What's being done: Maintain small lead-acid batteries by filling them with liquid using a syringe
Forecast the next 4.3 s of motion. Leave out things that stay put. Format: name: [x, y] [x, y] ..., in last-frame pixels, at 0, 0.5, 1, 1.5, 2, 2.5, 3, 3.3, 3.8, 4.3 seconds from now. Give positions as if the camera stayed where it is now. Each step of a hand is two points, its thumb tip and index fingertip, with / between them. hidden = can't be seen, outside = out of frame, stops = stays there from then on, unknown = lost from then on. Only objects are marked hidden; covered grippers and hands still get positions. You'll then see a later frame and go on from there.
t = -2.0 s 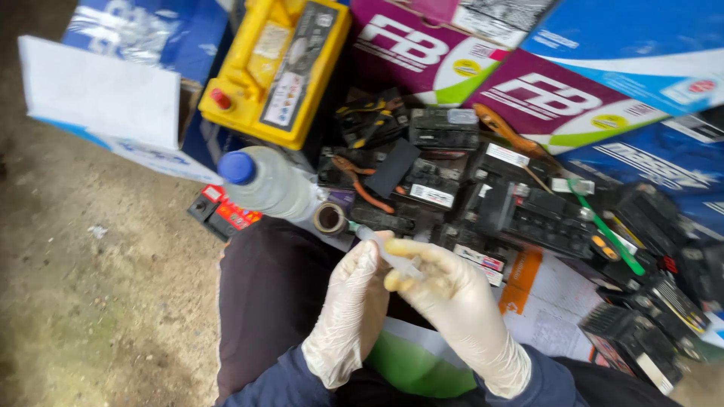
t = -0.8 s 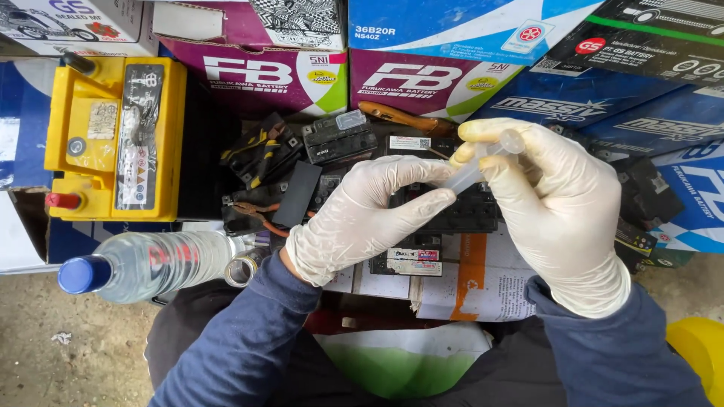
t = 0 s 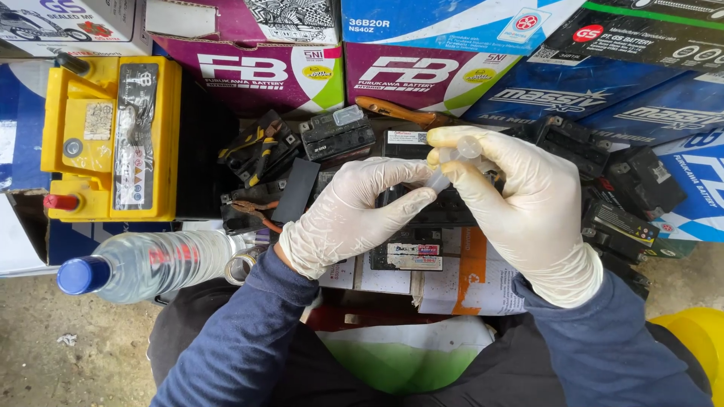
clear plastic syringe: [448, 168] [444, 172] [436, 174] [434, 170] [433, 163] [434, 161] [439, 160] [441, 159] [442, 159] [439, 167]
left hand: [433, 195]/[443, 176] [428, 199]/[438, 182] [424, 202]/[434, 182] [432, 197]/[442, 184] [431, 194]/[442, 177] [430, 195]/[444, 168] [431, 197]/[444, 176] [432, 197]/[440, 187] [433, 192]/[445, 175] [429, 165]/[451, 172]
right hand: [450, 159]/[442, 136] [446, 165]/[436, 140] [434, 168]/[427, 155] [444, 157]/[420, 141] [442, 142]/[423, 133] [445, 138]/[427, 125] [452, 128]/[438, 118] [451, 131]/[438, 120] [453, 127]/[440, 119] [444, 133]/[439, 123]

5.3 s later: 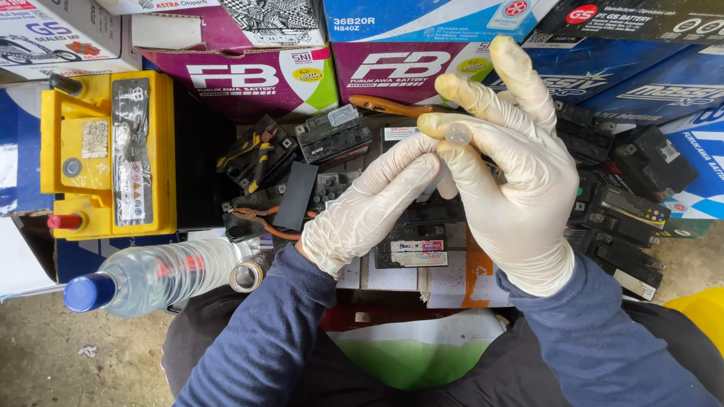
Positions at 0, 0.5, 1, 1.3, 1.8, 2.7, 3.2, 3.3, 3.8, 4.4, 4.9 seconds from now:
clear plastic syringe: [442, 161] [469, 153] [466, 149] [477, 161] [518, 238] [311, 335] [309, 335] [306, 335] [299, 325] [287, 310] [284, 309]
left hand: [435, 163]/[452, 182] [441, 174]/[477, 165] [436, 174]/[475, 164] [424, 179]/[445, 108] [436, 324]/[450, 304] [280, 311]/[310, 298] [283, 304]/[307, 298] [279, 303]/[304, 297] [273, 302]/[298, 294] [271, 303]/[293, 293] [266, 301]/[298, 286]
right hand: [446, 133]/[434, 115] [486, 120]/[469, 92] [475, 106]/[472, 88] [495, 114]/[493, 98] outside/[701, 217] outside/[301, 316] outside/[293, 322] outside/[290, 321] [316, 385]/[293, 309] [309, 344]/[294, 307] [297, 347]/[284, 307]

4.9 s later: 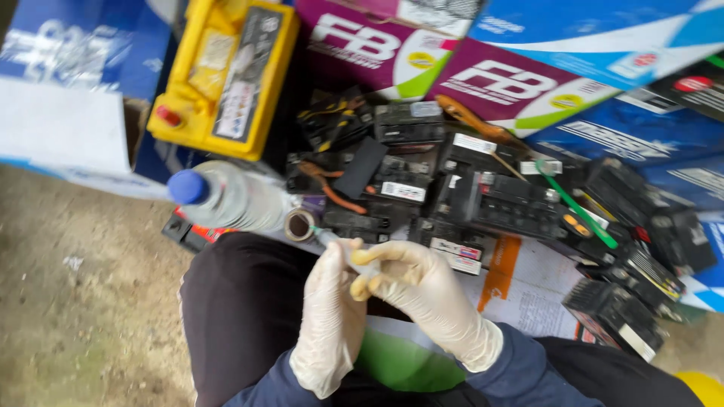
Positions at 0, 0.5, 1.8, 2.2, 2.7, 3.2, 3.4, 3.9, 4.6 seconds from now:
clear plastic syringe: [351, 256] [649, 215] [568, 172] [572, 164] [561, 173] [564, 170] [563, 168] [565, 163] [569, 158]
left hand: [332, 244]/[361, 242] [552, 240]/[570, 250] [554, 193]/[564, 159] [552, 191]/[570, 170] [544, 199]/[559, 179] [555, 194]/[571, 176] [558, 191]/[571, 178] [554, 190]/[567, 180] [556, 186]/[572, 168]
right hand: [368, 289]/[353, 253] [605, 212]/[626, 199] [555, 168]/[570, 171] [595, 162]/[593, 115] [577, 167]/[567, 149] [579, 161]/[566, 147] [580, 157]/[567, 141] [587, 146]/[569, 136] [592, 138]/[579, 131]

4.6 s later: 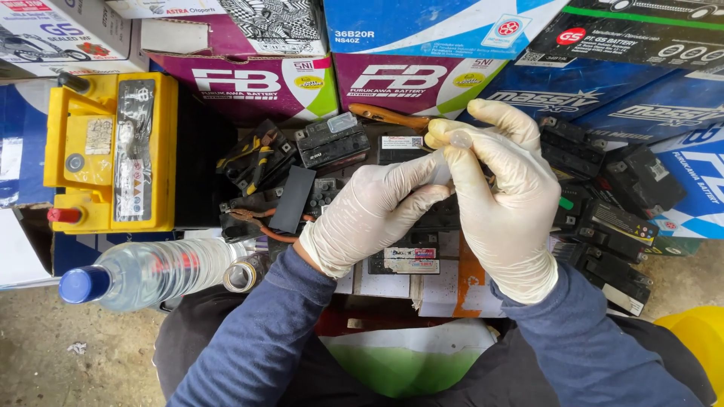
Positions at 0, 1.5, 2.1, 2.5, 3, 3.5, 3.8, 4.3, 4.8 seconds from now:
left hand: [443, 192]/[458, 166] [440, 188]/[455, 178] [443, 161]/[458, 177] [442, 160]/[450, 188] [449, 155]/[441, 195] [447, 158]/[475, 166] [447, 163]/[469, 175] [443, 167]/[468, 148] [441, 157]/[469, 127]
right hand: [458, 137]/[445, 132] [451, 136]/[440, 122] [457, 149]/[433, 132] [455, 139]/[440, 132] [468, 128]/[453, 118] [468, 130]/[450, 121] stops

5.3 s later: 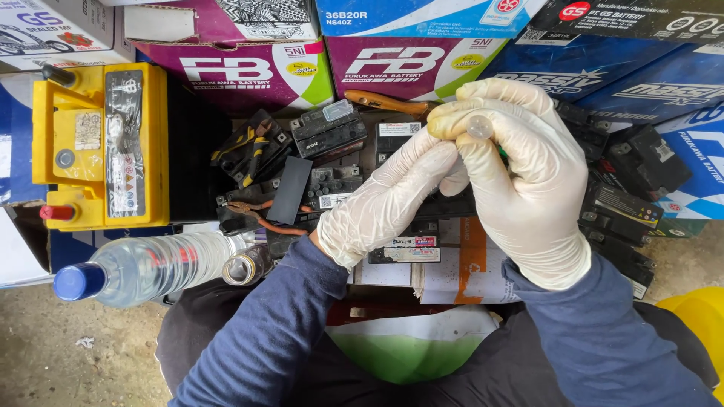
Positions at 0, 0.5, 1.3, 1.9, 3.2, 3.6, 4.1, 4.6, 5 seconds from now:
clear plastic syringe: [458, 156] [458, 159] [448, 358] [298, 339] [278, 320] [280, 311] [272, 306] [267, 309] [299, 317]
left hand: [446, 150]/[476, 119] [448, 149]/[482, 120] [429, 360]/[462, 326] [271, 389]/[251, 386] [260, 307]/[285, 286] [262, 302]/[284, 281] [257, 300]/[280, 280] [239, 303]/[265, 282] [267, 296]/[305, 268]
right hand: [468, 127]/[445, 127] [468, 133]/[450, 119] outside/[395, 244] [328, 389]/[308, 318] [292, 354]/[278, 315] [294, 337]/[284, 304] [287, 331]/[275, 306] [272, 346]/[266, 292] [295, 352]/[275, 324]

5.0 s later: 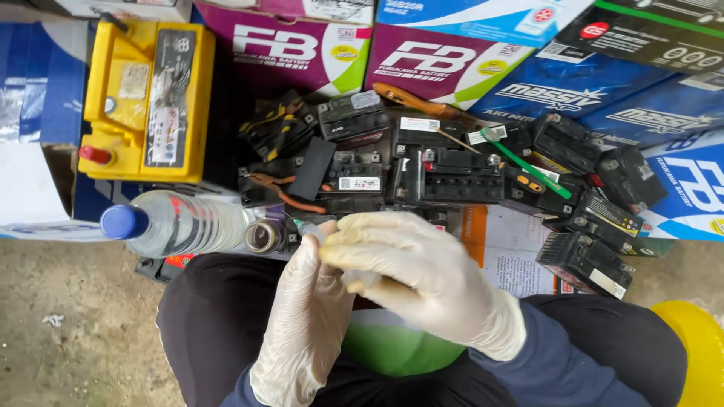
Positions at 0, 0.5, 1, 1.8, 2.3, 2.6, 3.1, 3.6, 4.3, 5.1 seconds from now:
clear plastic syringe: [345, 259] [553, 128] [523, 125] [499, 132] [490, 139] [490, 141] [483, 139] [479, 138] [480, 126] [484, 123]
left hand: [309, 243]/[343, 224] [488, 146]/[492, 119] [504, 152]/[510, 135] [484, 156]/[487, 145] [476, 163]/[483, 144] [476, 165]/[481, 152] [474, 166]/[477, 154] [473, 163]/[485, 142] [474, 156]/[488, 129] [473, 159]/[484, 134]
right hand: [350, 281]/[336, 252] [580, 109]/[560, 87] [530, 112]/[519, 93] [518, 114]/[493, 102] [505, 130]/[482, 114] [505, 130]/[481, 115] [502, 130]/[475, 114] [492, 126]/[473, 107] [498, 99]/[478, 89] [504, 92]/[482, 88]

